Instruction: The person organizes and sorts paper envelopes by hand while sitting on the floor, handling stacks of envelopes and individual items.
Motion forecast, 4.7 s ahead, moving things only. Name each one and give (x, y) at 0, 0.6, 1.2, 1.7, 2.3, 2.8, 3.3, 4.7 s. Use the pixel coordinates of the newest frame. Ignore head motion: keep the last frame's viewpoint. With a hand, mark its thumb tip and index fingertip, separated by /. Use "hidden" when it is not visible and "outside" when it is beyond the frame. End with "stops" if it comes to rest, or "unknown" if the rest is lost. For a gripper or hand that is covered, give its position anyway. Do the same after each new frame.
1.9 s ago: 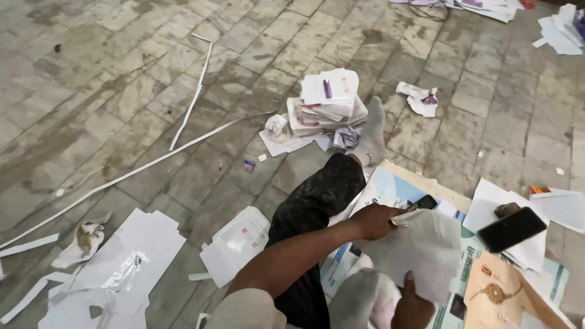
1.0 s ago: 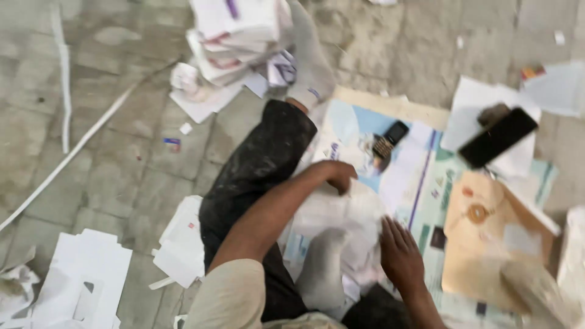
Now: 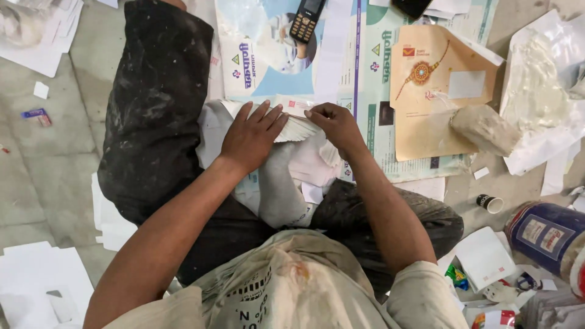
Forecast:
stack of white envelopes with red print: (282, 119) (287, 122) (282, 118) (273, 122) (270, 123) (272, 124) (270, 126) (268, 130)
left hand: (269, 134)/(284, 115) (260, 138)/(277, 125) (256, 138)/(276, 114) (247, 142)/(271, 118) (244, 148)/(268, 116) (244, 144)/(266, 115) (249, 147)/(270, 113) (290, 59)/(290, 34)
right hand: (307, 114)/(310, 118) (323, 122)/(327, 116) (313, 122)/(324, 108) (323, 138)/(318, 128) (309, 131)/(313, 112) (308, 126)/(311, 116) (311, 134)/(311, 116) (311, 126)/(303, 104)

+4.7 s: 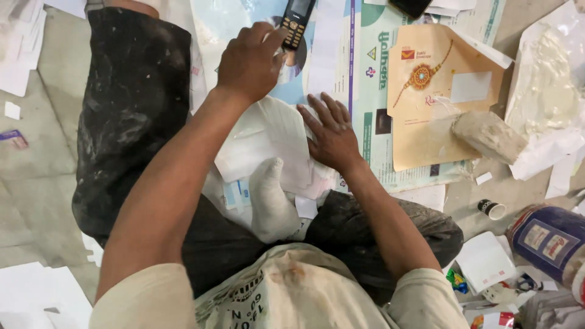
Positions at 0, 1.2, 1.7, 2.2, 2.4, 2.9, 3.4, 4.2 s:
stack of white envelopes with red print: (265, 137) (274, 135) (275, 134) (271, 134) (273, 134) (274, 132) (277, 126) (278, 127)
left hand: (285, 63)/(284, 38) (297, 64)/(303, 34) (300, 62)/(306, 30) (287, 62)/(286, 24) (291, 62)/(291, 24) (293, 63)/(293, 27) (278, 164)/(274, 130) (279, 164)/(273, 129)
right hand: (309, 131)/(300, 109) (315, 125)/(304, 121) (315, 124)/(305, 118) (315, 125)/(305, 117) (315, 124)/(305, 118) (315, 114)/(305, 114) (311, 114)/(304, 119) (306, 118)/(311, 112)

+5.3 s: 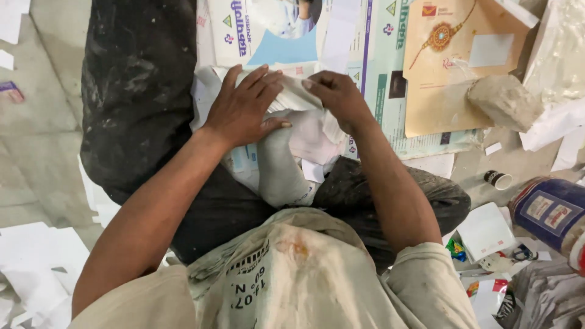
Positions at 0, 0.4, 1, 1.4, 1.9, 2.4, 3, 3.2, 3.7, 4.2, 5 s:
stack of white envelopes with red print: (283, 90) (283, 93) (273, 93) (272, 96) (275, 95) (274, 96) (268, 93) (265, 94) (265, 95) (285, 96) (287, 94)
left hand: (285, 129)/(276, 90) (284, 130)/(279, 94) (275, 133)/(267, 86) (272, 137)/(268, 85) (274, 134)/(269, 80) (273, 135)/(266, 82) (271, 136)/(261, 81) (269, 134)/(258, 79) (273, 137)/(262, 86) (285, 126)/(272, 79) (285, 123)/(275, 85)
right hand: (305, 85)/(307, 89) (312, 83)/(317, 78) (320, 93)/(320, 84) (304, 107)/(307, 72) (309, 99)/(313, 73) (316, 115)/(313, 91) (303, 102)/(303, 80) (311, 112)/(309, 98) (307, 100)/(302, 78) (312, 88)/(311, 78) (307, 93)/(309, 74)

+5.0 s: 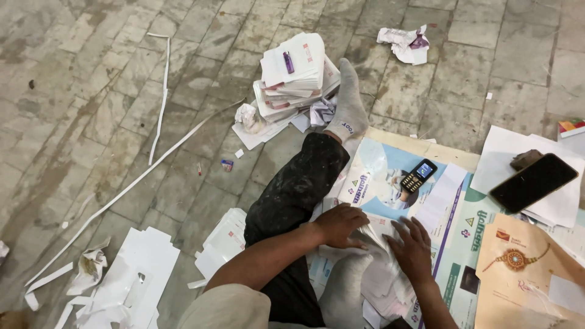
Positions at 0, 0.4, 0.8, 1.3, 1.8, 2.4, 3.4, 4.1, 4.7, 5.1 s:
stack of white envelopes with red print: (373, 233) (375, 229) (376, 228) (375, 230) (376, 224) (374, 228) (368, 229) (365, 224) stops
left hand: (364, 251)/(367, 223) (362, 247)/(367, 219) (357, 242)/(370, 217) (354, 227)/(367, 221) (353, 233)/(373, 217) (351, 234)/(372, 217) (359, 220)/(366, 204) (352, 214)/(354, 213) stops
right hand: (389, 241)/(394, 229) (395, 253)/(395, 243) (397, 258)/(398, 243) (392, 265)/(393, 236) (401, 249)/(401, 240) (392, 243)/(403, 229) (390, 248)/(392, 233) (382, 247)/(387, 233) (381, 255)/(381, 245) (383, 252)/(386, 247)

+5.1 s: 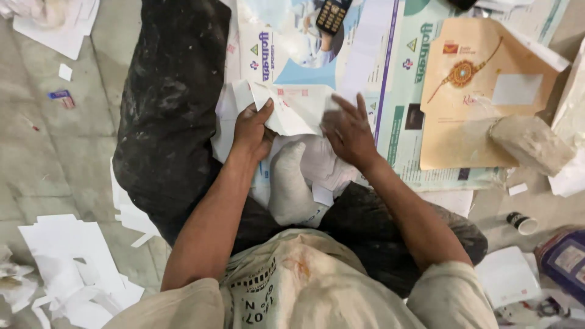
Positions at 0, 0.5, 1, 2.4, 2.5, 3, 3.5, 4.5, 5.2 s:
stack of white envelopes with red print: (291, 109) (282, 110) (296, 116) (302, 111) (302, 110) (305, 105) (303, 108) (298, 111) (295, 126)
left hand: (269, 104)/(274, 101) (265, 104)/(271, 100) (272, 109)/(277, 105) (283, 105)/(288, 101) (281, 105)/(287, 101) (280, 99)/(286, 98) (288, 102)/(293, 104) (278, 102)/(287, 103) (292, 66)/(294, 51)
right hand: (321, 130)/(323, 123) (310, 118)/(316, 95) (322, 142)/(323, 124) (334, 112)/(334, 99) (336, 129)/(333, 112) (333, 135)/(332, 121) (327, 127)/(330, 119) (324, 124)/(329, 104) (326, 151)/(325, 141)

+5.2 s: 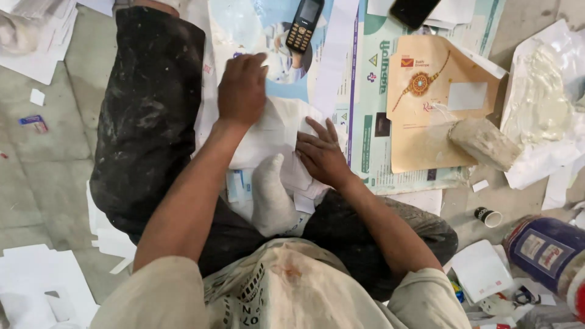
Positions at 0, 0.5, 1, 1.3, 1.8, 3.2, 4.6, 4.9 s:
stack of white envelopes with red print: (270, 133) (272, 138) (266, 120) stops
left hand: (264, 75)/(266, 62) (292, 63)/(302, 41) (242, 99)/(241, 105) (249, 111)/(251, 112) (247, 115)/(253, 115) (245, 115)/(256, 117) (244, 116)/(254, 119) (241, 114)/(253, 116)
right hand: (300, 155)/(298, 146) (297, 127)/(290, 124) (265, 125)/(273, 117) (264, 130)/(271, 120) (286, 129)/(301, 103) (289, 132)/(292, 110) (290, 144)/(291, 131) (291, 150)/(289, 138)

